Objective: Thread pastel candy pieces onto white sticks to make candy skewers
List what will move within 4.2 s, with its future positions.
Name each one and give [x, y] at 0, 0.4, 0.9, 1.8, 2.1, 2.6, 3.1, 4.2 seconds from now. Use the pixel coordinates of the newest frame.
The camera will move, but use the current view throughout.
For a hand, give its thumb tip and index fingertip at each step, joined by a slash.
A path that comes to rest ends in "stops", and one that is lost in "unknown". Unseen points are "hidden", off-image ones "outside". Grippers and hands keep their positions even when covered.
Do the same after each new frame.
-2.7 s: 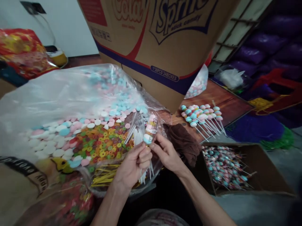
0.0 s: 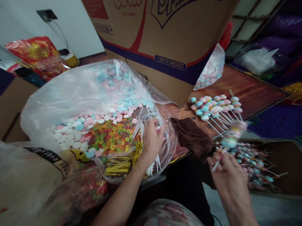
blue candy skewer: [203, 110] [203, 110] [203, 110] [203, 110] [205, 110] [177, 129] [174, 131] [173, 134]
clear printed candy wrapper: hidden [150, 120] [154, 126] [163, 130] [156, 128] [151, 123] [151, 127] [152, 127]
left hand: [166, 127]/[162, 126] [148, 121]/[147, 121] [158, 127]/[157, 126] [156, 119]/[152, 123] [149, 118]/[148, 122] [139, 118]/[141, 119] [140, 117]/[141, 119] [142, 117]/[143, 121]
right hand: [222, 153]/[220, 154] [191, 145]/[187, 143] [162, 131]/[162, 138] [196, 120]/[197, 133] [211, 114]/[211, 115] [198, 141]/[196, 141] [196, 143]/[193, 144] [195, 146]/[192, 147]

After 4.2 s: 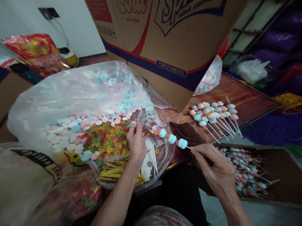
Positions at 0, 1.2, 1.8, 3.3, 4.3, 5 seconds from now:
blue candy skewer: [172, 139] [172, 140] [172, 141] [169, 137] [161, 137] [160, 139]
left hand: [142, 121]/[142, 125] [142, 121]/[142, 125] [145, 122]/[144, 124] [149, 123]/[148, 127] [159, 126]/[165, 132] [155, 126]/[161, 131]
right hand: [194, 151]/[191, 153] [193, 150]/[192, 154] [195, 152]/[193, 155] [187, 150]/[185, 153] [171, 152]/[168, 158] [171, 156]/[168, 155]

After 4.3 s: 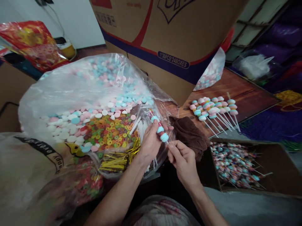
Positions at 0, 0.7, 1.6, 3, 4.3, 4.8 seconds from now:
blue candy skewer: [160, 130] [160, 132] [157, 135] [153, 135] [155, 132] [152, 133]
clear printed candy wrapper: [155, 122] [154, 123] [147, 125] [147, 127] [151, 126] [149, 128]
left hand: [159, 119]/[164, 125] [155, 120]/[161, 125] [148, 110]/[152, 119] [146, 113]/[149, 121] [150, 115]/[154, 121] [152, 117]/[155, 126]
right hand: [170, 144]/[167, 150] [170, 148]/[167, 148] [171, 147]/[167, 153] [165, 148]/[161, 149] [165, 145]/[161, 145] [160, 143]/[156, 143]

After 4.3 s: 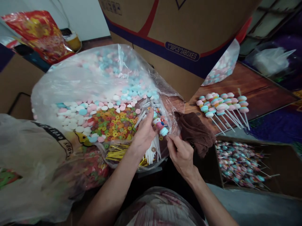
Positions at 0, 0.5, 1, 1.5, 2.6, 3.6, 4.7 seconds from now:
blue candy skewer: [160, 126] [157, 127] [157, 125] [154, 128] [157, 117] [151, 118] [155, 118]
clear printed candy wrapper: [157, 120] [154, 121] [155, 121] [150, 124] [155, 113] [150, 117] [154, 116]
left hand: [155, 109]/[160, 115] [158, 110]/[161, 119] [156, 111]/[163, 120] [152, 110]/[154, 118] [158, 121]/[156, 124] [159, 130]/[157, 136] [153, 126]/[154, 127]
right hand: [170, 139]/[165, 138] [165, 137]/[161, 137] [165, 135]/[160, 133] [165, 135]/[163, 139] [165, 130]/[161, 128] [164, 134]/[160, 135] [161, 133]/[160, 137]

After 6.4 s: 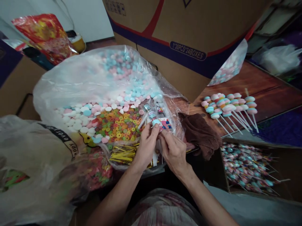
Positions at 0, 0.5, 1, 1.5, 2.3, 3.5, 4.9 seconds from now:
blue candy skewer: [154, 118] [149, 117] [138, 115] [133, 117] [131, 116] [136, 117] [149, 116]
clear printed candy wrapper: [152, 115] [148, 115] [137, 114] [132, 116] [131, 114] [136, 116] [149, 114]
gold twist tie: hidden hidden hidden hidden hidden [149, 144] [140, 127]
right hand: [164, 137]/[160, 133] [162, 141]/[161, 148] [157, 142]/[155, 146] [152, 139]/[151, 145] [156, 144]/[154, 146] [154, 135]/[151, 140] [147, 129]/[150, 133]

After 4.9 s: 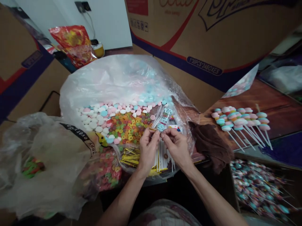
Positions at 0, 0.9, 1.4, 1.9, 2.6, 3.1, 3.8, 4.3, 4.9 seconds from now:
blue candy skewer: [164, 121] [175, 122] [175, 116] [191, 129] [267, 166] hidden hidden hidden hidden
clear printed candy wrapper: [165, 119] [175, 120] [175, 114] [190, 128] [268, 166] hidden hidden hidden hidden
gold twist tie: [155, 131] [169, 134] [171, 129] hidden hidden hidden hidden hidden hidden
brown cloth: [211, 144] [211, 144] [211, 144] [211, 144] [211, 144] [211, 141] [211, 138] [221, 144] [221, 144]
clear printed candy wrapper: hidden hidden hidden hidden hidden hidden [169, 117] [177, 125] [180, 126]
left hand: [161, 131]/[158, 136] [174, 135]/[167, 131] [170, 131]/[172, 129] [191, 136]/[189, 142] [186, 124]/[188, 125] [210, 129]/[203, 131] [172, 122]/[172, 122] [178, 127]/[172, 125] [186, 128]/[181, 129]
right hand: [161, 134]/[164, 137] [172, 134]/[174, 136] [176, 132]/[170, 130] [205, 138]/[198, 141] [250, 161]/[241, 159] [218, 141]/[217, 140] [219, 139]/[226, 137] [179, 132]/[176, 132] [187, 133]/[185, 137]

